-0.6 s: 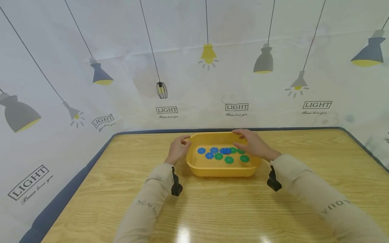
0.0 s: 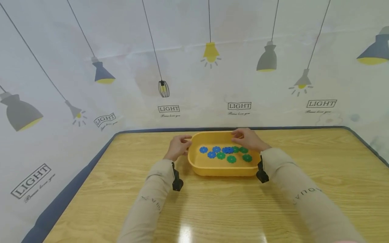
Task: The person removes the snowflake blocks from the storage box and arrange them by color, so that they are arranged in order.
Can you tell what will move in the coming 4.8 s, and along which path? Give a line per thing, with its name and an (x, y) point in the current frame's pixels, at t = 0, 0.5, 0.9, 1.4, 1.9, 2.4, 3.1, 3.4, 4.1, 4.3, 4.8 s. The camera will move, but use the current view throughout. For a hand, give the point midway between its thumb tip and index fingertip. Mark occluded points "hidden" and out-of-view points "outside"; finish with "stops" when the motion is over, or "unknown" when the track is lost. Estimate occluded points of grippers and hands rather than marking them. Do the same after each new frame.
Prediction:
blue snowflake block: (230, 150) (230, 150) (229, 150) (229, 151) (229, 152) (230, 153) (228, 158) (216, 169) (203, 191) (202, 191) (197, 191)
right hand: (230, 136) (226, 143) (227, 147) (228, 149) (229, 149) (229, 149) (227, 153) (215, 163) (202, 184) (202, 184) (198, 185)

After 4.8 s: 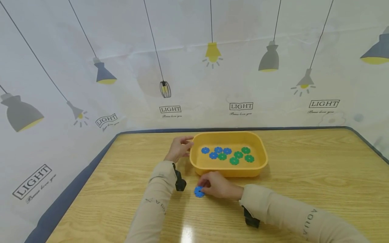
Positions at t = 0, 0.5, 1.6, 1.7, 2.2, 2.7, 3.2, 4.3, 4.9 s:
blue snowflake block: (227, 151) (227, 151) (227, 151) (227, 151) (226, 151) (227, 153) (227, 154) (221, 158) (212, 189)
right hand: (200, 185) (201, 185) (224, 145) (225, 145) (224, 147) (224, 150) (226, 152) (220, 153) (211, 182)

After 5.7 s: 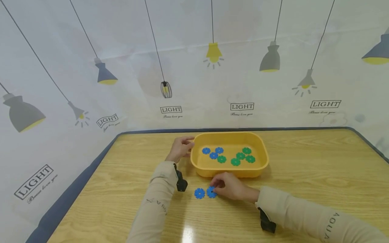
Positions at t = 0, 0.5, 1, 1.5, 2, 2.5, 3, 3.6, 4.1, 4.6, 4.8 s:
blue snowflake block: (213, 155) (213, 155) (213, 155) (213, 155) (213, 155) (213, 155) (212, 158) (214, 156) (218, 155) (225, 156) (228, 159)
right hand: (212, 185) (214, 186) (211, 164) (211, 148) (211, 149) (212, 153) (211, 156) (214, 152) (217, 152) (222, 151) (225, 155)

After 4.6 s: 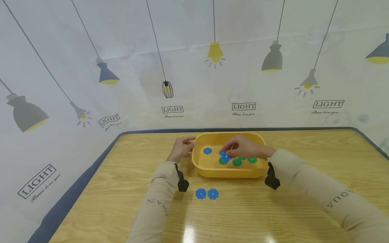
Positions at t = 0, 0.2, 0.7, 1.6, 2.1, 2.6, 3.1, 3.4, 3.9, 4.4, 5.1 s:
blue snowflake block: (227, 157) (229, 160) (228, 179) (227, 193) stops
right hand: (223, 152) (226, 155) (225, 173) (226, 187) (225, 187) (230, 185) (227, 159) (223, 150) (223, 145) (221, 148) (222, 152)

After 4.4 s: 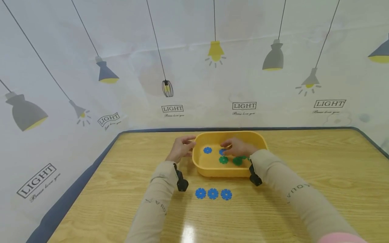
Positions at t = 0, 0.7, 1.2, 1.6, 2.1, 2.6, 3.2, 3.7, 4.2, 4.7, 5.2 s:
blue snowflake block: (222, 152) (223, 155) (224, 156) (226, 156) (227, 158) (238, 171) (241, 194) stops
right hand: (221, 148) (222, 152) (223, 155) (225, 153) (227, 153) (236, 166) (239, 186) (238, 186) (238, 186) (239, 186) (231, 169)

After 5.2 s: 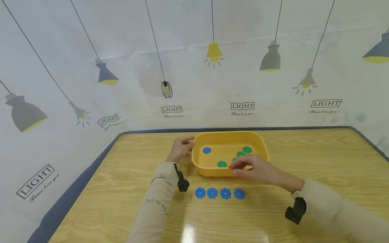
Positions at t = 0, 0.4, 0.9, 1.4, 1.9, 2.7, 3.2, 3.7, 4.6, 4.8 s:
blue snowflake block: (207, 150) (207, 150) (207, 150) (207, 150) (206, 150) (204, 157) (205, 158) (208, 158) (235, 161) (244, 165)
right hand: (230, 168) (218, 147) (206, 143) (204, 143) (203, 148) (204, 156) (205, 157) (209, 155) (232, 156) (241, 160)

